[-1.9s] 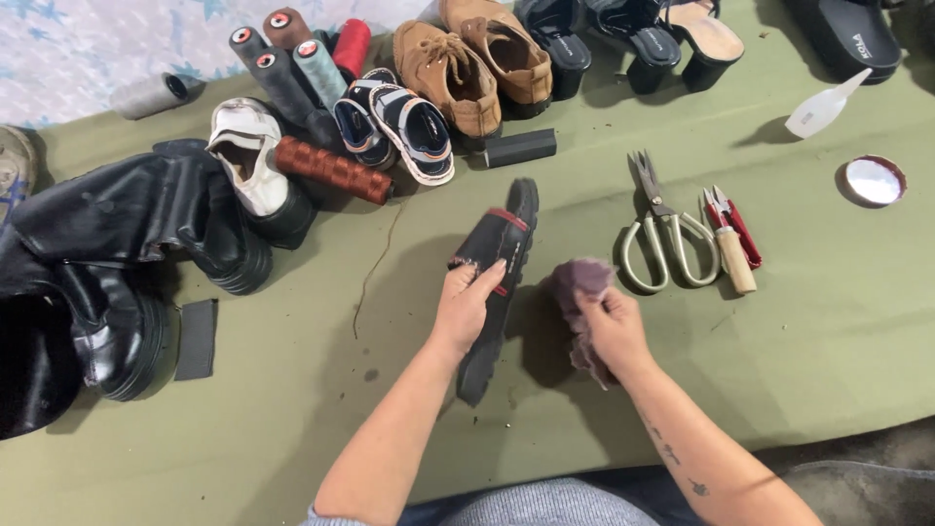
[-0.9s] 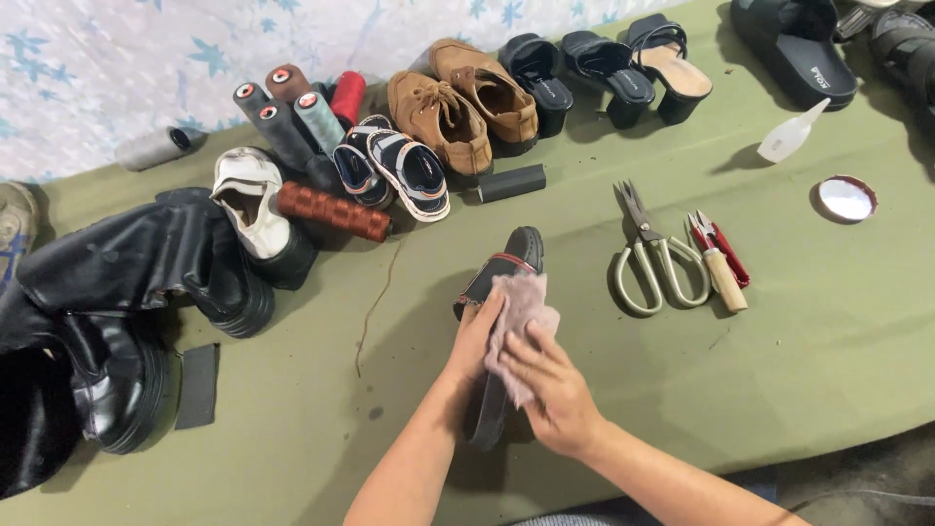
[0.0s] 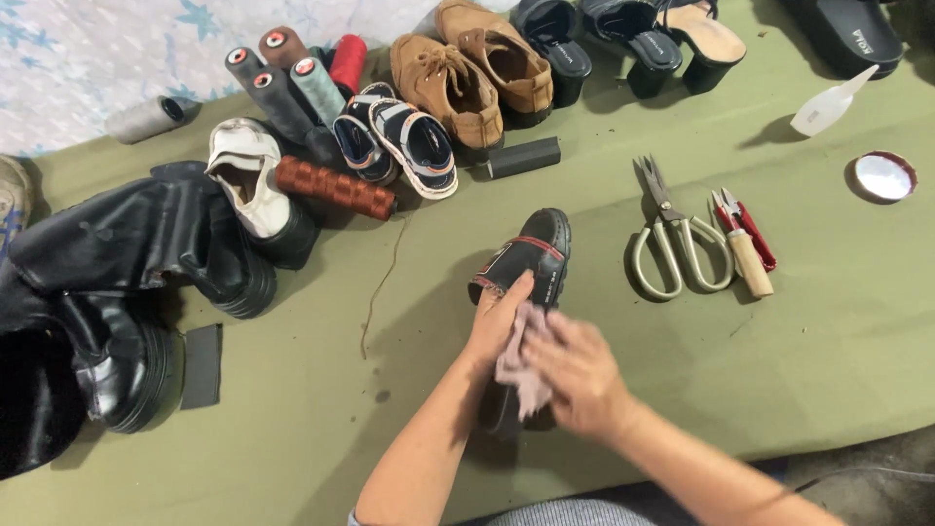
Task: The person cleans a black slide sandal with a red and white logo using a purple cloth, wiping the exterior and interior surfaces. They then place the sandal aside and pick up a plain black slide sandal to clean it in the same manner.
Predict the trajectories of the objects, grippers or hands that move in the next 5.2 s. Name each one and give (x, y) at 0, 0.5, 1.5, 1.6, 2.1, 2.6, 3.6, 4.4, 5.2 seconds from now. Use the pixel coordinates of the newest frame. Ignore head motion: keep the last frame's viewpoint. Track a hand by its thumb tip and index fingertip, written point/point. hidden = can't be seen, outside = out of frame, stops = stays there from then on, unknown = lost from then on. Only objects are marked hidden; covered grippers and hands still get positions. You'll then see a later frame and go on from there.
black slide sandal with red and white logo: (520, 319) (521, 320) (523, 322) (528, 324) (528, 321) (528, 321) (530, 328) (529, 323) (529, 340)
purple cloth: (526, 359) (528, 389) (539, 332) (552, 388) (534, 373) (537, 353) (553, 300) (561, 326) (537, 442)
left hand: (530, 277)/(537, 261) (532, 278)/(535, 258) (530, 276)/(539, 315) (547, 271)/(553, 319) (533, 284)/(548, 279) (531, 283)/(535, 310) (526, 285)/(531, 325) (533, 283)/(530, 308) (529, 287)/(523, 321)
right hand: (543, 380)/(523, 353) (540, 414)/(510, 388) (548, 360)/(536, 318) (553, 427)/(529, 387) (558, 390)/(534, 352) (553, 367)/(538, 337) (566, 318)/(557, 298) (584, 333)/(579, 314) (550, 455)/(522, 449)

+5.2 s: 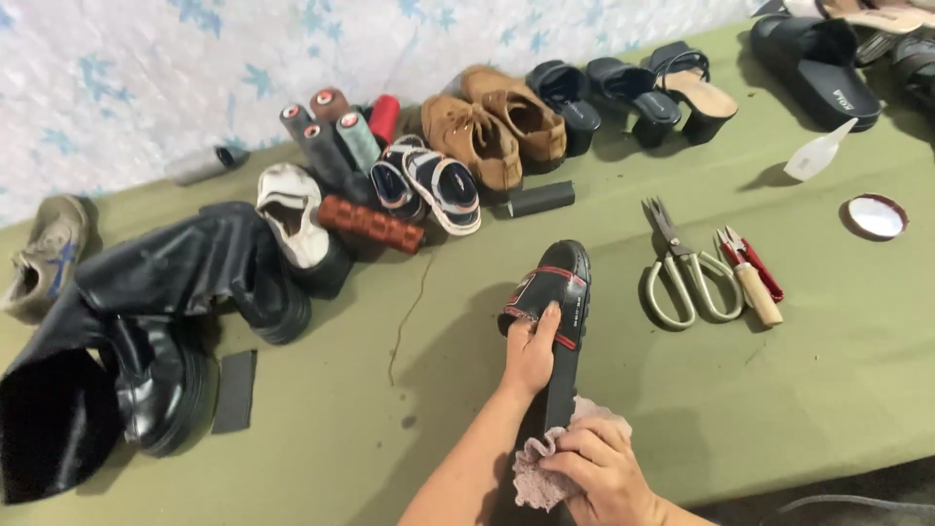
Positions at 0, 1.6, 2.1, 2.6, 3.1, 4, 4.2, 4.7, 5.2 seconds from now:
black slide sandal with red and white logo: (552, 358) (569, 347) (569, 347) (569, 347) (569, 347) (577, 343) (561, 313) (519, 309) (516, 313)
purple cloth: (562, 456) (568, 415) (583, 415) (571, 375) (582, 347) (608, 396) (604, 349) (643, 351) (555, 293)
right hand: (575, 469)/(547, 463) (579, 439)/(573, 417) (594, 437)/(587, 415) (586, 392)/(569, 360) (580, 370)/(562, 344) (619, 395)/(593, 393) (674, 351)/(662, 324) (672, 318)/(674, 341) (541, 364)/(527, 341)

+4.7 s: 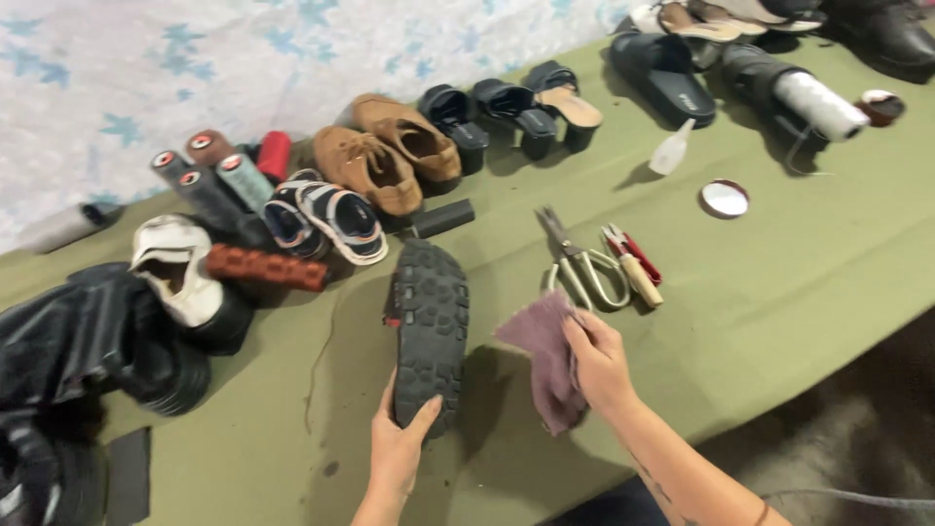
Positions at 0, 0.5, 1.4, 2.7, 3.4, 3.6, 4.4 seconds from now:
black slide sandal with red and white logo: (430, 336) (430, 339) (432, 333) (435, 335) (410, 336) stops
purple cloth: (548, 355) (461, 315) (468, 311) (478, 324) (431, 229) (398, 290) (390, 357)
left hand: (435, 393)/(406, 370) (438, 401)/(424, 379) (432, 400)/(398, 372) (447, 396)/(403, 359) (393, 389)/(408, 378) stops
right hand: (568, 319)/(572, 340) (459, 386)/(441, 366) (476, 358)/(480, 323) (484, 356)/(483, 351) (438, 267)/(431, 245) (409, 326)/(400, 294) (414, 365)/(381, 337)

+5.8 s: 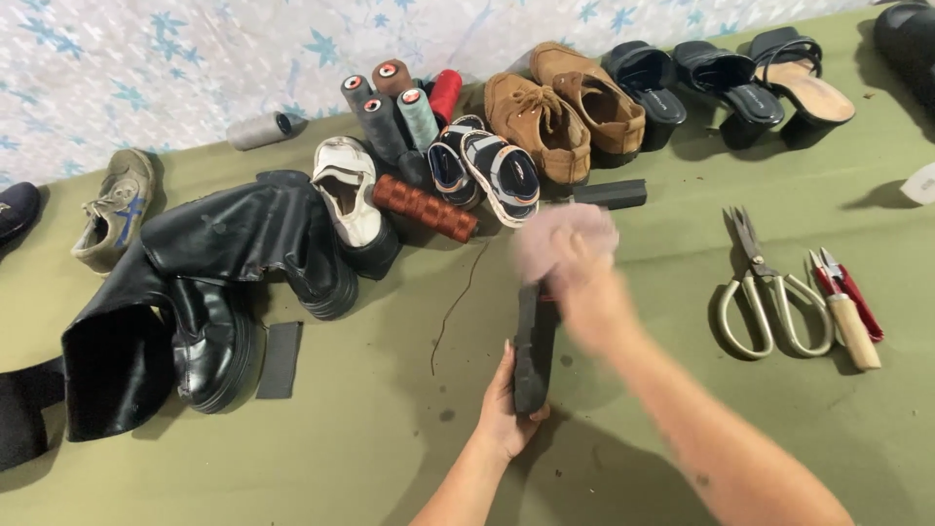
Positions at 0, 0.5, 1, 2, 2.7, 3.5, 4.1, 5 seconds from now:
purple cloth: (562, 244) (520, 300) (516, 334) (549, 264) (542, 310) (546, 318) (545, 319) (551, 272)
right hand: (568, 266)/(554, 253) (554, 301)/(532, 263) (543, 351)/(526, 333) (576, 296)/(561, 278) (574, 330)/(561, 316) (585, 334)/(571, 324) (584, 340)/(571, 327) (579, 302)/(570, 290)

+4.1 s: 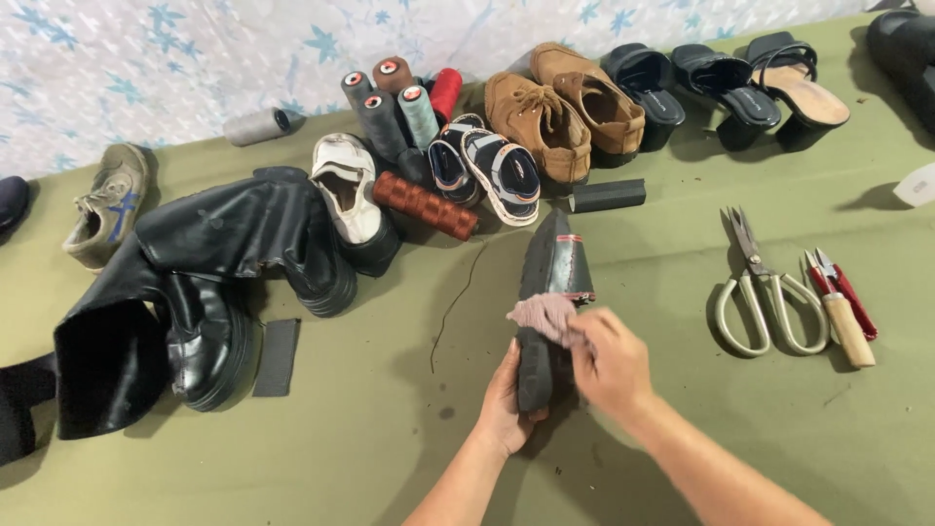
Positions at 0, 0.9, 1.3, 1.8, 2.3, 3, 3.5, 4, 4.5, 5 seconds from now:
purple cloth: (545, 316) (550, 269) (542, 274) (540, 313) (536, 332) (516, 437) (538, 300) (575, 251) (544, 265) (556, 213)
left hand: (517, 343)/(535, 355) (520, 340)/(531, 357) (516, 345)/(533, 352) (515, 343)/(533, 355) (510, 343)/(536, 360) (508, 343)/(534, 381) (507, 346)/(530, 351) (517, 345)/(535, 354) stops
right hand: (584, 336)/(571, 324) (578, 299)/(569, 287) (579, 295)/(561, 277) (578, 332)/(562, 317) (571, 356)/(558, 341) (560, 434)/(542, 427) (526, 355)/(506, 333) (599, 247)/(598, 208) (552, 244)/(539, 226) (572, 194)/(563, 191)

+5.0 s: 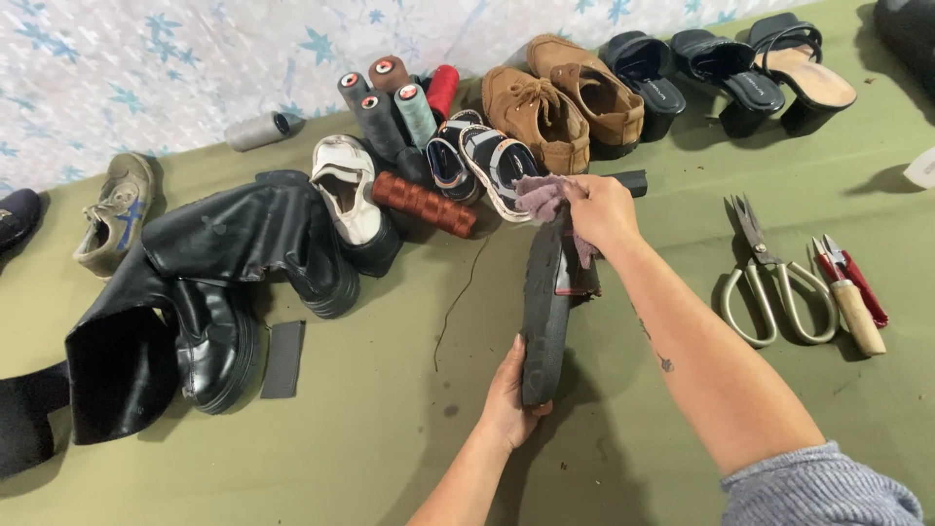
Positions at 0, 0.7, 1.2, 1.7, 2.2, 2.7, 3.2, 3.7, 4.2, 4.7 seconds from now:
black slide sandal with red and white logo: (552, 304) (541, 310) (548, 306) (462, 344) (538, 391) (544, 398) (540, 392) stops
purple cloth: (555, 205) (568, 240) (575, 338) (575, 370) (614, 338) (612, 328) (604, 322) (601, 321) (557, 284) (605, 308)
left hand: (520, 338)/(541, 343) (514, 338)/(536, 350) (516, 337)/(544, 348) (455, 404)/(421, 378) (560, 428)/(517, 376) (620, 388)/(566, 359) (589, 369)/(579, 344) (590, 371)/(583, 342) (593, 397)/(575, 373) (587, 372)/(577, 362)
right hand: (571, 185)/(562, 182) (564, 272)/(554, 263) (561, 361)/(556, 350) (581, 350)/(579, 359) (618, 321)/(613, 326) (598, 338)/(605, 321) (599, 362)/(603, 314) (603, 323)/(602, 312) (580, 276)/(563, 260) (630, 296)/(644, 326)

